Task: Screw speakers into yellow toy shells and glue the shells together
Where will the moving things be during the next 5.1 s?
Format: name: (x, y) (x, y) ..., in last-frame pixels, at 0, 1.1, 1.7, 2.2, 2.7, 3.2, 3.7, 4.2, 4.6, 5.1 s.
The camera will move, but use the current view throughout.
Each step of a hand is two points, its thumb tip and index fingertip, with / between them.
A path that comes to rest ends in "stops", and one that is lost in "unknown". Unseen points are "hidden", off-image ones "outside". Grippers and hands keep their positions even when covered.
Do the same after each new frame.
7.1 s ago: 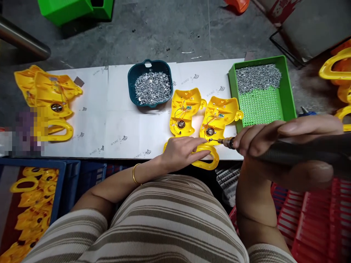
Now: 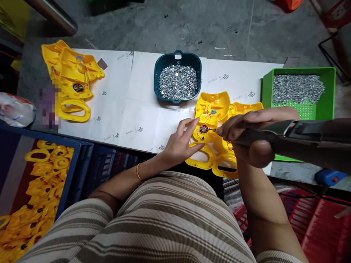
left hand: (204, 143)/(200, 118) (205, 143)/(205, 119) (190, 84)/(191, 86) (186, 81)/(190, 80) (210, 133)/(216, 109) (213, 136)/(221, 110) (213, 138)/(218, 136) (213, 139)/(215, 137) (213, 144)/(215, 137) (209, 144)/(198, 111)

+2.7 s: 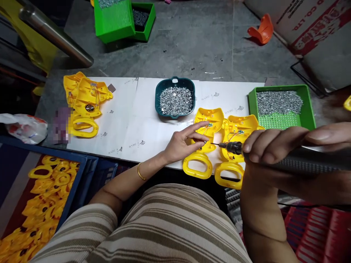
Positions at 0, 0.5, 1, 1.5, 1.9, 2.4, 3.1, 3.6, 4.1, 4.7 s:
grey electric screwdriver: (304, 159) (294, 157) (290, 159) (286, 162) (283, 159) (267, 143) (258, 137) (275, 140) outside hidden
yellow toy shell with speaker: (203, 137) (203, 137) (203, 137) (203, 137) (203, 137) (200, 141) (199, 140) (200, 139) (203, 141) (200, 145)
yellow toy shell with speaker and knob: (231, 150) (231, 150) (231, 150) (231, 150) (231, 150) (231, 150) (231, 150) (231, 150) (231, 150) (239, 158)
left hand: (204, 143)/(207, 122) (207, 146)/(211, 123) (207, 149)/(211, 146) (207, 149)/(209, 147) (207, 154)/(209, 147) (205, 154)/(193, 125) (201, 150)/(193, 125) (200, 148)/(198, 125) (201, 149)/(198, 129) (212, 197)/(231, 182)
right hand: outside/(325, 146) (339, 164)/(299, 139) (310, 167)/(288, 147) (313, 178)/(285, 150) (299, 169)/(271, 143) (228, 149)/(223, 132) (215, 145)/(210, 129) (210, 147)/(212, 139) unknown

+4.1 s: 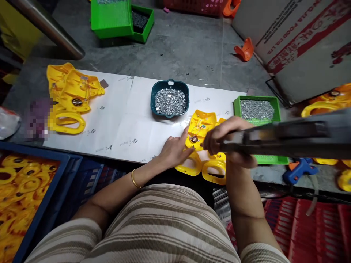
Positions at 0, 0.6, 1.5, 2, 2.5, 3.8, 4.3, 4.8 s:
grey electric screwdriver: (307, 155) outside (327, 175) (310, 171) stops
yellow toy shell with speaker: (195, 140) (192, 143) (189, 134) (185, 131) (181, 129) stops
yellow toy shell with speaker and knob: (217, 153) (220, 153) (196, 155) (194, 153) (188, 155) stops
blue hot glue gun: (300, 170) (300, 170) (300, 170) (284, 191) (268, 212) (262, 192) stops
left hand: (192, 148)/(190, 128) (201, 192)/(218, 177) (162, 157)/(180, 163) (190, 164)/(205, 147) (214, 180)/(221, 146) (217, 178)/(222, 148) stops

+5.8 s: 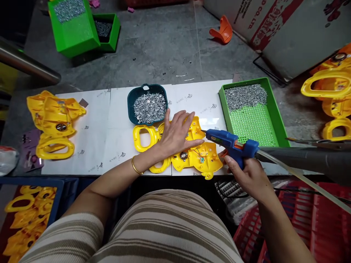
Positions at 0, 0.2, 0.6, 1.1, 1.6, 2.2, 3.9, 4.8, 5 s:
blue hot glue gun: (233, 144) (231, 142) (231, 143) (230, 144) (230, 144) (235, 156) (290, 171) stops
left hand: (202, 139)/(195, 113) (202, 140)/(196, 114) (203, 140)/(196, 114) (202, 140)/(195, 114) (202, 140)/(195, 114) (200, 139)/(195, 115) (181, 165)/(175, 139) (181, 168)/(176, 149) (200, 164)/(202, 155)
right hand: (224, 156)/(225, 158) (224, 156)/(225, 160) (224, 156)/(228, 164) (222, 156)/(232, 169) (222, 156)/(229, 165) (227, 170)/(228, 176) (242, 203)/(239, 196) (221, 164)/(221, 159) (221, 167)/(220, 164)

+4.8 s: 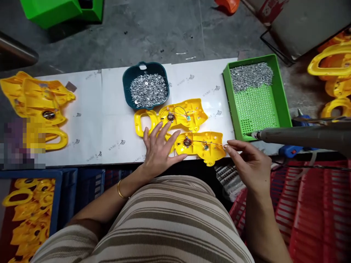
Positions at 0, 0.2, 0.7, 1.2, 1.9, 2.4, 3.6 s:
yellow toy shell with speaker and knob: (188, 143) (190, 148) (188, 148) (187, 148) (182, 149) (176, 151) (175, 148)
left hand: (187, 153)/(180, 134) (206, 147)/(208, 139) (222, 148)/(217, 148) (217, 149)/(212, 150) (215, 151)/(209, 151) (207, 153)/(203, 153) (160, 126)/(160, 127)
right hand: (228, 147)/(227, 142) (228, 150)/(226, 147) (226, 151)/(223, 150) (225, 156)/(221, 144) (218, 151)/(210, 142) (210, 153)/(205, 144) (173, 110)/(174, 107)

